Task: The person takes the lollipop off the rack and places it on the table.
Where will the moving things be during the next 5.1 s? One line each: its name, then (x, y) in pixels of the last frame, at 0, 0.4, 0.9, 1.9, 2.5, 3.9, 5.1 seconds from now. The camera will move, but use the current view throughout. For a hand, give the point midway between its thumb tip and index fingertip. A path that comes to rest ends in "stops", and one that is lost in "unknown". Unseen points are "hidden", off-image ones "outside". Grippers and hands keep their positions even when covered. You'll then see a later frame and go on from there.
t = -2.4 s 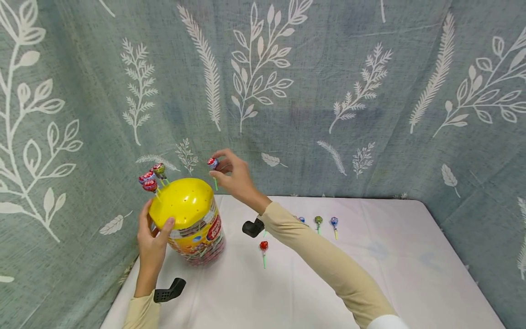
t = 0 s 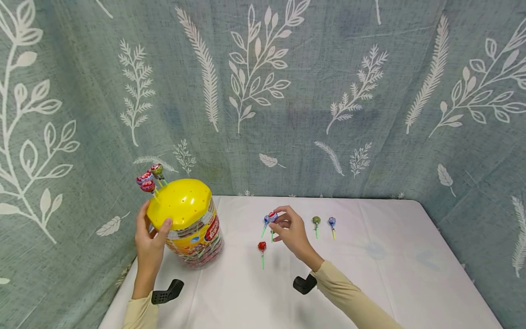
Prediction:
blue lollipop with green stick: (272, 218) (278, 228) (282, 240) (283, 245) stops
right hand: (262, 218) (266, 228) (270, 239) (273, 242) (257, 221) (175, 188) (142, 188)

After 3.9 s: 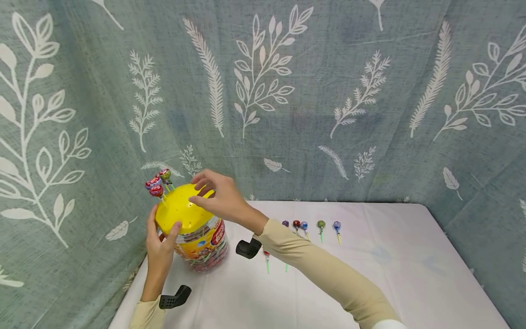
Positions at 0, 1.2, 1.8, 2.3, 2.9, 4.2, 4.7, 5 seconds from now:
dark red lollipop with yellow stick: (156, 190) (157, 190) (169, 181) (195, 179) (229, 185) (283, 209) (294, 219) (299, 225)
right hand: (182, 192) (151, 192) (164, 183) (188, 181) (220, 187) (272, 212) (282, 221) (287, 228)

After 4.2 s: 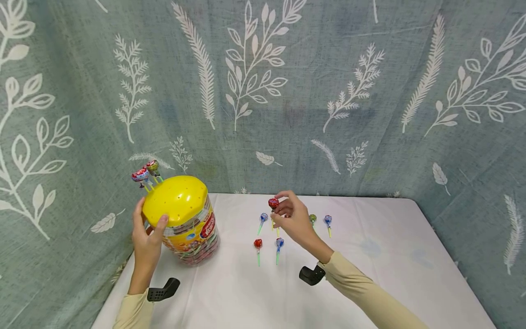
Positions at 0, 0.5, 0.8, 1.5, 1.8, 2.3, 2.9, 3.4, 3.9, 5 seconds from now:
dark red lollipop with yellow stick: (274, 203) (284, 213) (289, 219) (293, 239) (293, 243) stops
right hand: (263, 206) (273, 215) (278, 222) (283, 241) (283, 246) (284, 244) (282, 221) (262, 205) (241, 192) (176, 169)

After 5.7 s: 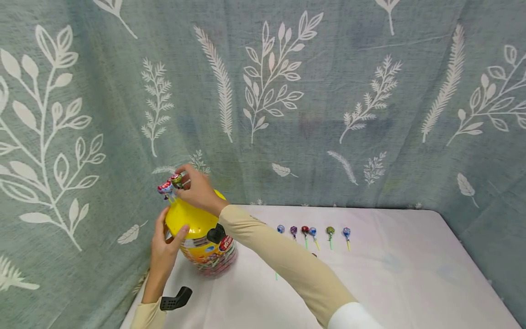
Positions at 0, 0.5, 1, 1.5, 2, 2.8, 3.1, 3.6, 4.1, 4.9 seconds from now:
green lollipop with green stick: (177, 179) (179, 172) (185, 162) (199, 165) (215, 170) (242, 179) (251, 186) (269, 195) (286, 202) (310, 216)
right hand: (168, 181) (171, 174) (174, 166) (189, 168) (204, 173) (230, 184) (239, 190) (257, 200) (274, 206) (297, 219)

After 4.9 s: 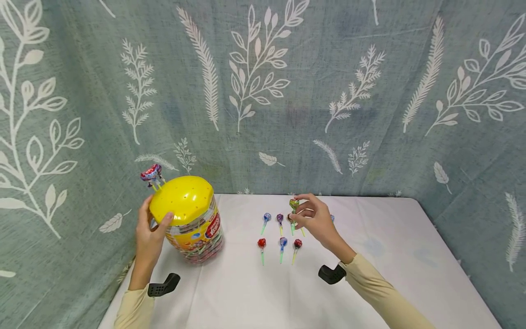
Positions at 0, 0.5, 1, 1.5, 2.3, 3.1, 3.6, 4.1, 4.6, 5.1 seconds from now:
green lollipop with green stick: (294, 204) (303, 219) (309, 230) (308, 237) (306, 242) stops
right hand: (282, 207) (291, 221) (297, 233) (298, 240) (296, 244) (288, 217) (266, 196) (239, 184) (213, 177) (187, 171)

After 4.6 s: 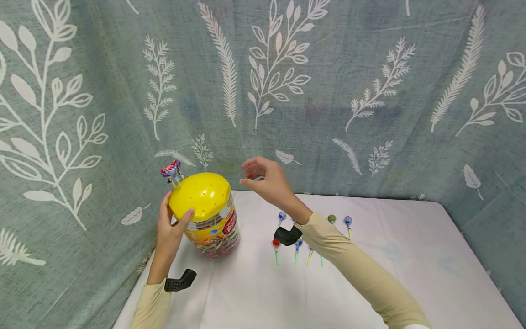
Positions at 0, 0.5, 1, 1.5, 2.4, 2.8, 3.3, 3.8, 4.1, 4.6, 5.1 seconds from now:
blue lollipop with yellow stick: (170, 170) (170, 170) (170, 170) (170, 172) (175, 164) (192, 162) (209, 166) (232, 172) (243, 175) (265, 182) (286, 190)
right hand: (232, 175) (206, 169) (177, 170) (162, 174) (167, 165) (183, 163) (200, 168) (223, 173) (233, 177) (255, 184) (275, 192)

